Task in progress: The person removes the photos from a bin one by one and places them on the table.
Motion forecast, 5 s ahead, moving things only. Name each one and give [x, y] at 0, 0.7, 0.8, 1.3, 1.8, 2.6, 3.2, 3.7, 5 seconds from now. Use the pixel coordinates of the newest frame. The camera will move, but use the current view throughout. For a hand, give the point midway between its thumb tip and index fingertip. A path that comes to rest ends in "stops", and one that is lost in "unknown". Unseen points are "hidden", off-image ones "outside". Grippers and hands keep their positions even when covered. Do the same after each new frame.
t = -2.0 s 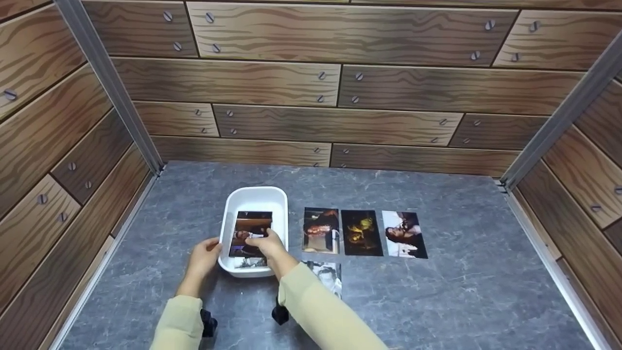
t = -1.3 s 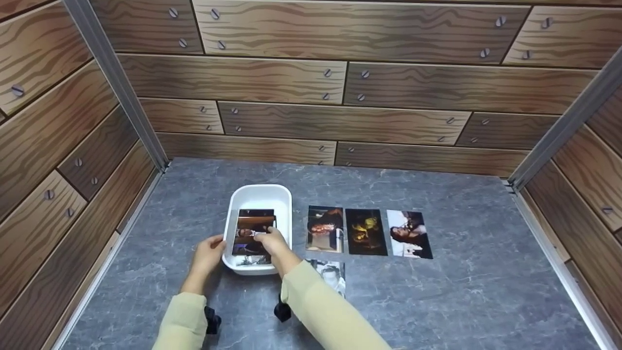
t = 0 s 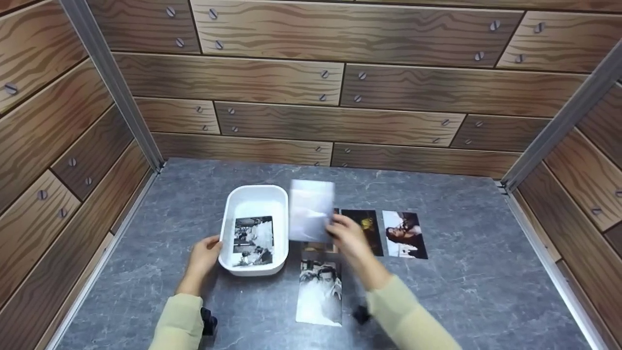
color photo of a man in a dark suit: [311, 211] [369, 291] stops
black-and-white photo of a group scene: [253, 241] [253, 241] [253, 241] [253, 241] [253, 241] [253, 241] [255, 241] [254, 241] [250, 228]
right hand: [336, 226] [388, 298] [391, 298] [401, 298] [386, 260] [275, 222] [264, 239] [270, 241] [276, 231]

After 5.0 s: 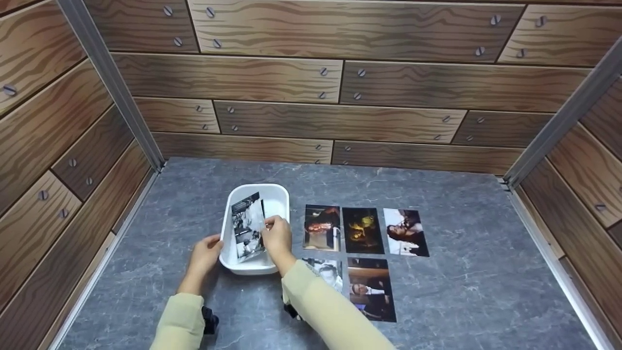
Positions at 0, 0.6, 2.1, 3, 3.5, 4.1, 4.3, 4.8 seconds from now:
black-and-white photo of a group scene: [249, 227] [272, 198] [433, 291] [424, 296] stops
right hand: [276, 230] [296, 208] [458, 301] [453, 301] [423, 237] [297, 216] [267, 226] [268, 236]

